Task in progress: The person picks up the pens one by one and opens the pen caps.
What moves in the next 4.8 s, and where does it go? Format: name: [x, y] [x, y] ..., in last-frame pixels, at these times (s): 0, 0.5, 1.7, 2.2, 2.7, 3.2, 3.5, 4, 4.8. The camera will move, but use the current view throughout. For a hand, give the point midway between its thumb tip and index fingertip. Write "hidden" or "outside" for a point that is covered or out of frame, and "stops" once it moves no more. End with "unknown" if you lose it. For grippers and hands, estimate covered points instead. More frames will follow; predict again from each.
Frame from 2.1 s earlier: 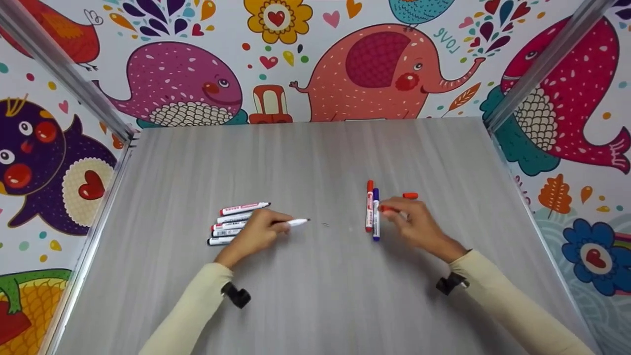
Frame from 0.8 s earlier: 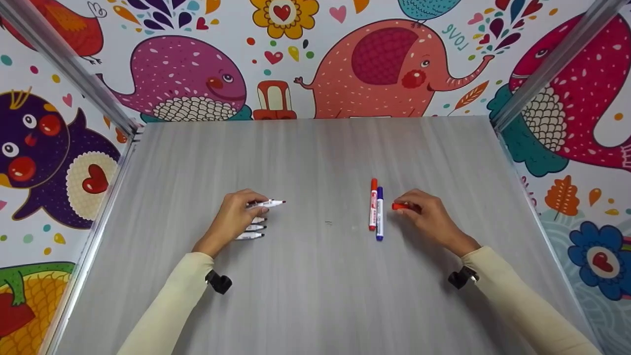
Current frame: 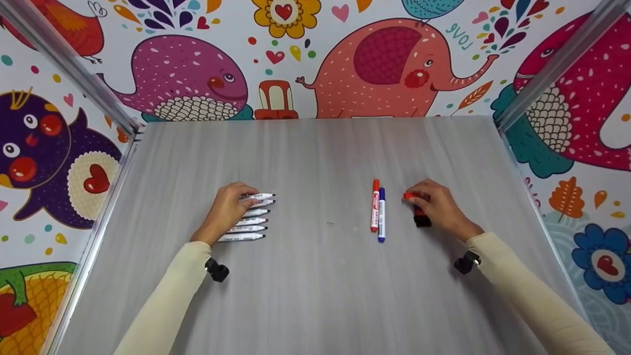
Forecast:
left hand: [258, 203] [252, 202] [252, 196] [273, 198] [299, 206] [319, 214] [329, 217] [344, 221] [373, 228]
right hand: [407, 203] [414, 195] [415, 192] [405, 192] [396, 193] [388, 194] [383, 194] [376, 195] [372, 193]

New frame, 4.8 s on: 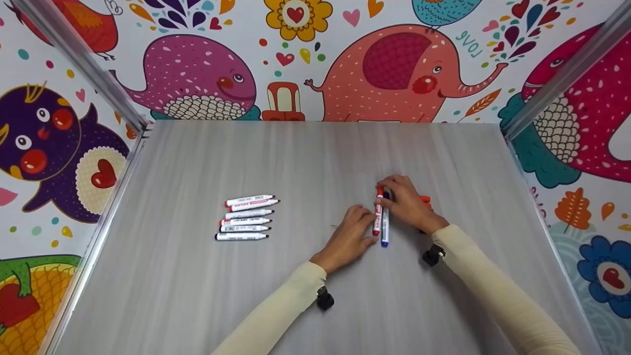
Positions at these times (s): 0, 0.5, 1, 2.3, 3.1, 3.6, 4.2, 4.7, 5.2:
white marker with red end: [378, 216] [377, 217] [371, 222] [348, 227] [344, 228] [344, 227] [344, 231] [313, 231] [282, 231]
red marker cap: [380, 192] [379, 193] [376, 194] [369, 219] [364, 230] [364, 230] [364, 234] [371, 240] [408, 221]
left hand: [377, 232] [377, 231] [370, 235] [354, 238] [346, 234] stops
right hand: [376, 197] [376, 198] [371, 200] [361, 228] [356, 239] [356, 240] [357, 244] [366, 245] [400, 229]

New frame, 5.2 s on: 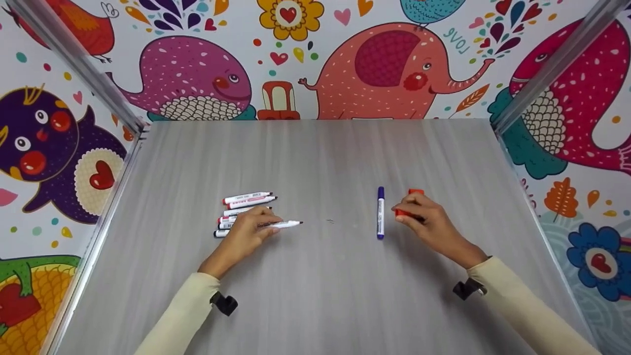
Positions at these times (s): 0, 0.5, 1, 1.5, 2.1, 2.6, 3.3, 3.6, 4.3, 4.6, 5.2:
white marker with red end: [280, 225] [266, 233] [257, 240] [251, 243] [249, 243] [249, 242] [240, 241] stops
red marker cap: [402, 212] [405, 224] [410, 230] [421, 231] [424, 232] [419, 231] stops
left hand: [280, 231] [266, 240] [256, 245] [250, 248] [247, 249] [249, 244] [286, 249] [300, 249] [321, 243] [332, 240] [353, 235]
right hand: [395, 221] [399, 232] [405, 238] [415, 238] [419, 239] [419, 235] [412, 222] [407, 219] [395, 215] [391, 212] [385, 204]

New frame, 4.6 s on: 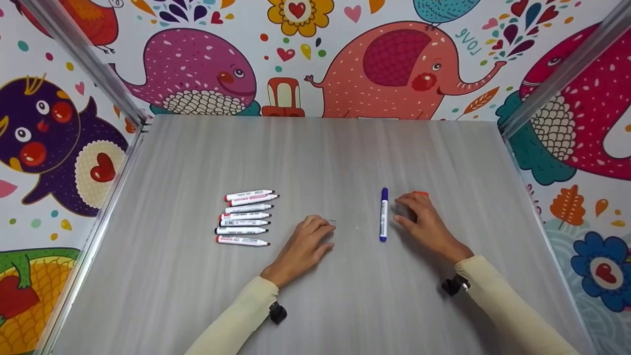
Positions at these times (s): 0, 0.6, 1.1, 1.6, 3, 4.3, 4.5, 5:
white marker with blue end: [384, 220] [384, 220] [384, 220] [383, 220] [370, 233] [346, 229] stops
blue marker cap: [385, 194] [385, 194] [385, 194] [384, 194] [373, 201] [368, 222] [370, 225] [366, 229]
left hand: [335, 241] [356, 237] [373, 236] [382, 236] [370, 244] [350, 239] stops
right hand: [395, 215] [389, 206] [385, 202] [384, 200] [370, 206] [358, 228] [357, 231] [356, 236]

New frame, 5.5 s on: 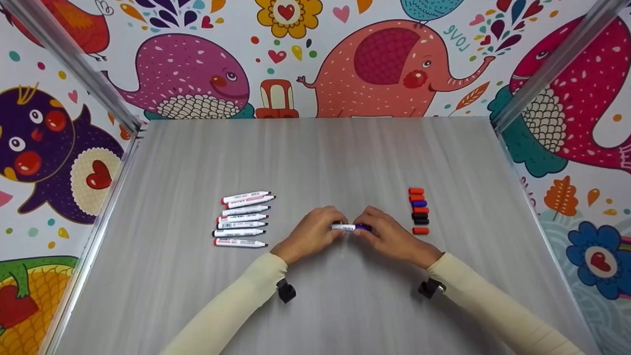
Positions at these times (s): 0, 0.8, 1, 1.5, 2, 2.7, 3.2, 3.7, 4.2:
white marker with blue end: [341, 227] [341, 227] [342, 227] [344, 227] [342, 228] [302, 216] [296, 210] [289, 206] [280, 201]
blue marker cap: [362, 227] [362, 225] [362, 226] [360, 227] [360, 228] [383, 210] [384, 208] [386, 204] [394, 198]
left hand: [346, 235] [345, 232] [346, 233] [347, 234] [348, 234] [308, 221] [301, 217] [294, 211] [286, 207]
right hand: [352, 237] [352, 237] [352, 236] [352, 236] [353, 235] [375, 218] [377, 216] [382, 212] [391, 206]

